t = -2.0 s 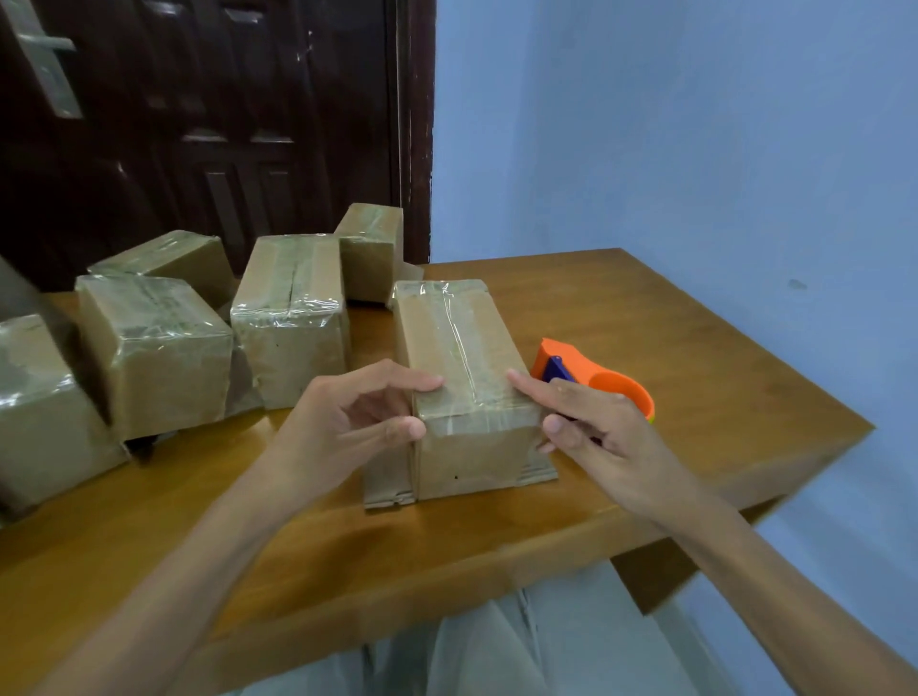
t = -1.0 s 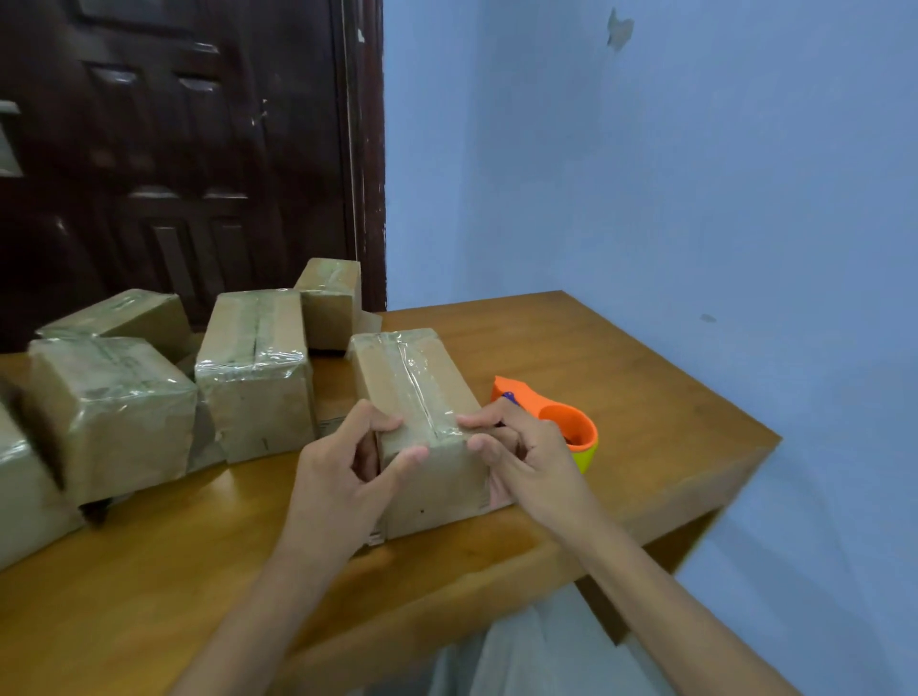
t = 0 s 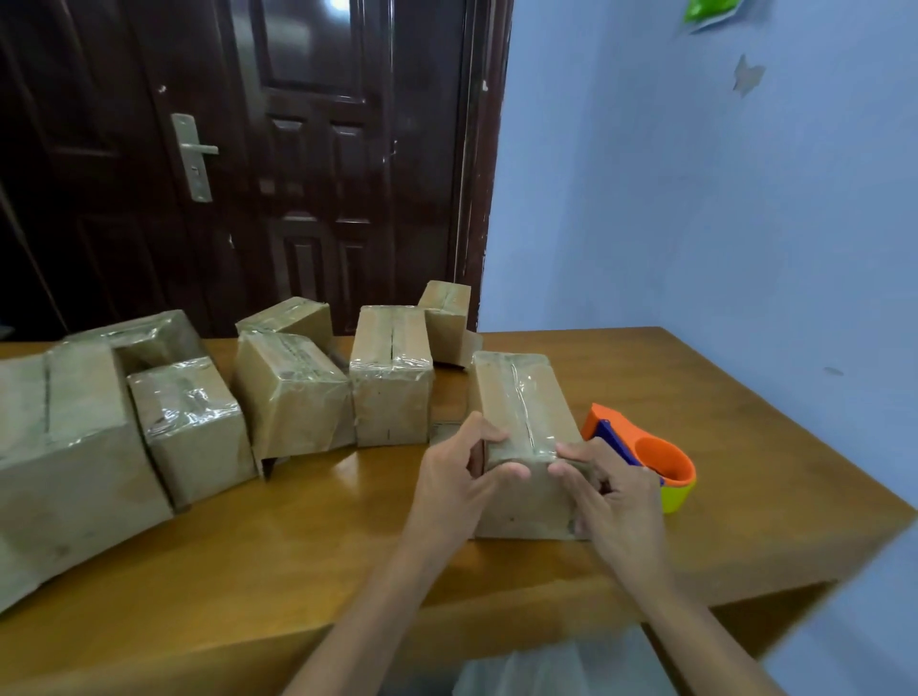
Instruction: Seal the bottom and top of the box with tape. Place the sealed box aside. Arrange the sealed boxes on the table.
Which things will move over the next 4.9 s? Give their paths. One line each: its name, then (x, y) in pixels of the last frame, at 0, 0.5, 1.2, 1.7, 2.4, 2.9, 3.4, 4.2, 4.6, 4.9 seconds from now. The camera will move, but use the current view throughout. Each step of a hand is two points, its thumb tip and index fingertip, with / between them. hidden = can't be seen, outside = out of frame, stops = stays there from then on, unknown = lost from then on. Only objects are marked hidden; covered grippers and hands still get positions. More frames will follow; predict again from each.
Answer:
cardboard box with yellow fragile sticker: (524, 445) (543, 439) (522, 416) (527, 415) (515, 385) (509, 336) stops
cardboard box with yellow fragile sticker: (392, 373) (392, 373) (392, 373) (392, 373) (392, 373) (379, 349) (347, 270) (515, 305) (555, 461) (554, 453)
left hand: (532, 466)/(505, 437) (526, 498)/(496, 438) (443, 358)/(473, 324) (578, 430)/(516, 425) (432, 300)/(394, 286) (423, 311)/(365, 273) (357, 185)/(289, 176) (401, 359)/(392, 280) (544, 550)/(516, 435) (551, 504)/(530, 450)
right hand: (556, 462)/(556, 451) (538, 482)/(582, 459) (633, 394)/(587, 432) (633, 364)/(617, 374) (556, 354)/(538, 351) (502, 348)/(496, 337) (455, 292)/(473, 323) (604, 316)/(592, 222) (580, 477)/(573, 462) (617, 425)/(602, 425)

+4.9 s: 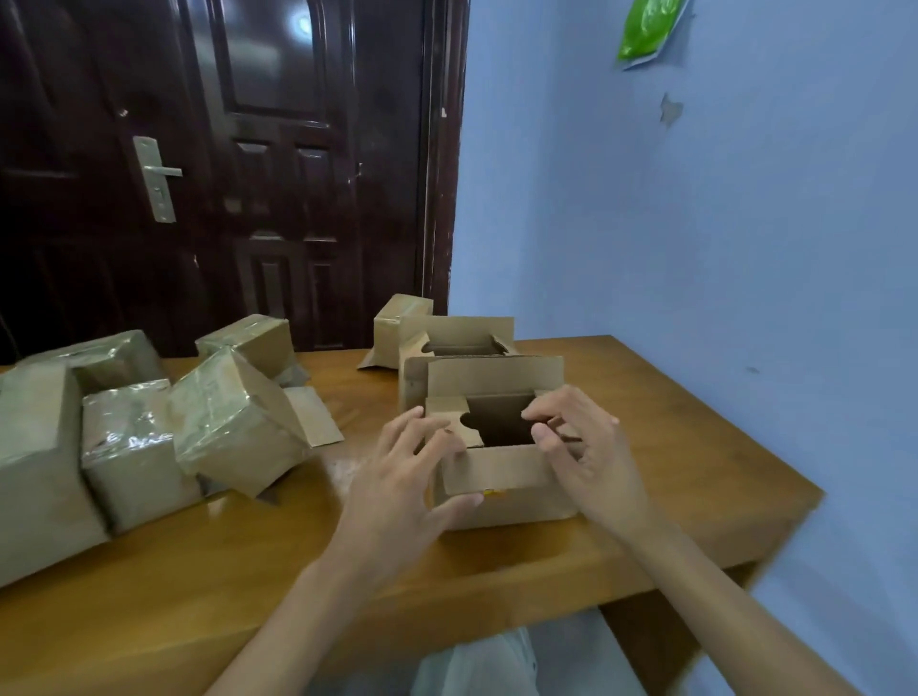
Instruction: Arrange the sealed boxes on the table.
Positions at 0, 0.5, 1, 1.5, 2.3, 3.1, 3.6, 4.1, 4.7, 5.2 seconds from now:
cardboard box with yellow fragile sticker: (502, 452) (481, 445) (493, 457) stops
plain taped cardboard box: (400, 329) (400, 329) (400, 329) (397, 337) (346, 206) (339, 494) (346, 490) stops
taped cardboard box: (241, 423) (241, 423) (241, 423) (241, 423) (241, 423) (241, 423) (236, 411) (263, 294) (317, 369) (328, 387)
left hand: (485, 492)/(469, 446) (465, 472)/(450, 425) (401, 278)/(379, 277) (427, 309)/(405, 293) (303, 188)/(289, 205) (276, 553)/(268, 471) (247, 328)/(189, 333) (208, 231)/(186, 263) (276, 357)/(276, 318) (282, 343)/(288, 339)
right hand: (539, 419)/(528, 421) (499, 385)/(494, 397) (433, 298)/(436, 285) (420, 328)/(426, 319) (381, 221)/(404, 195) (356, 497)/(367, 479) (297, 387)/(334, 408) (304, 306)/(328, 330) (346, 343)/(346, 343) (341, 361)/(351, 367)

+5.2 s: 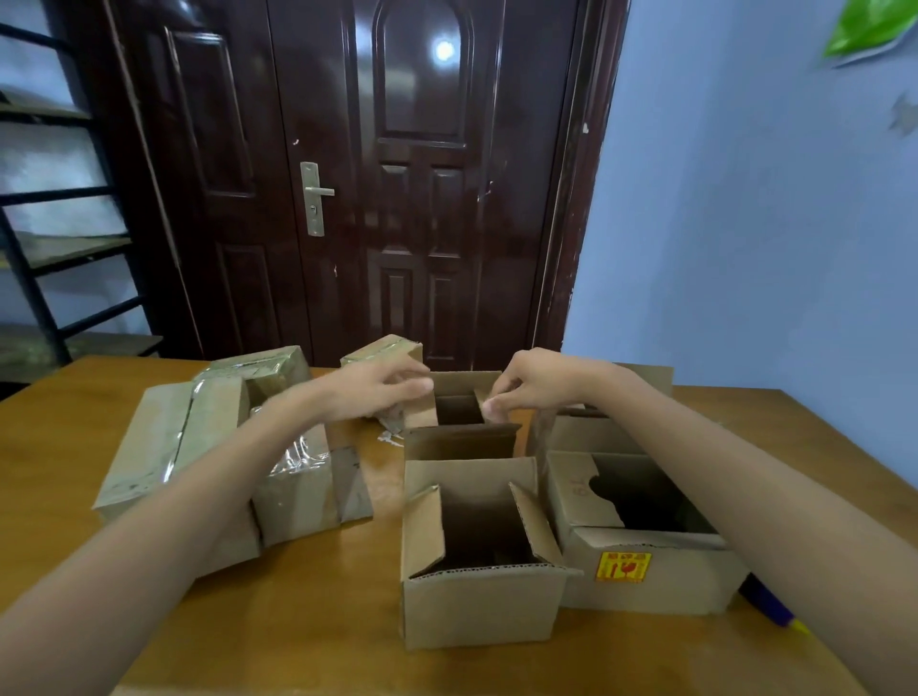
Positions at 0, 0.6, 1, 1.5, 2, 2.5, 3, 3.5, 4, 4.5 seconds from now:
small taped cardboard box: (384, 366) (387, 374) (366, 337) (352, 336) (348, 352) (357, 397) (347, 395) stops
large taped cardboard box: (179, 471) (179, 471) (179, 471) (179, 471) (179, 471) (179, 471) (169, 479) outside (61, 551) (56, 573)
left hand: (429, 381)/(431, 373) (403, 361)/(382, 336) (358, 342)/(347, 276) (336, 365)/(305, 321) (342, 358)/(332, 329) (345, 397)/(341, 384) (262, 364)/(198, 343) (5, 310)/outside outside (27, 588)/outside
right hand: (483, 403)/(490, 409) (441, 368)/(463, 329) (426, 335)/(452, 293) (392, 323)/(393, 327) (386, 336)/(392, 336) (387, 387)/(389, 384) (298, 356)/(319, 361) (197, 366)/(227, 371) (138, 469)/(142, 461) outside/(6, 548)

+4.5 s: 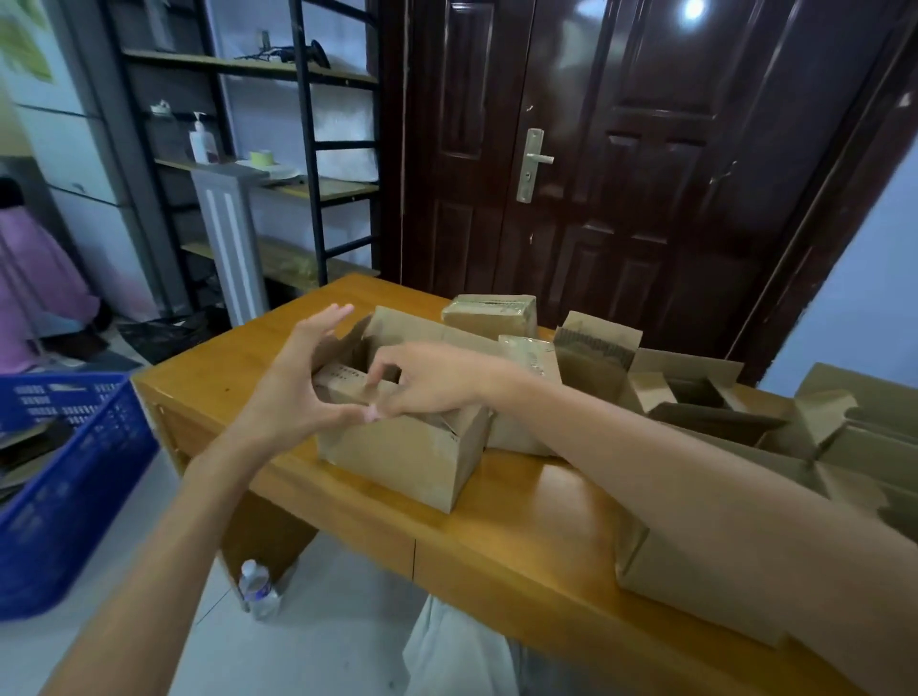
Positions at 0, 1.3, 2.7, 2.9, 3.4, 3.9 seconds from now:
small cardboard box with glossy tape: (528, 390) (573, 361) (554, 418) stops
narrow taped cardboard box: (491, 316) (491, 316) (491, 316) (501, 327) (514, 278) (501, 285)
left hand: (378, 418)/(356, 312) (587, 296)/(545, 284) (535, 276)/(545, 274) (525, 330)/(545, 285) (502, 290)/(521, 229) (461, 313)/(459, 272)
right hand: (369, 408)/(368, 387) (593, 333)/(604, 302) (586, 346)/(594, 351) (575, 322)/(589, 351) (575, 292)/(576, 316) (510, 277)/(534, 271)

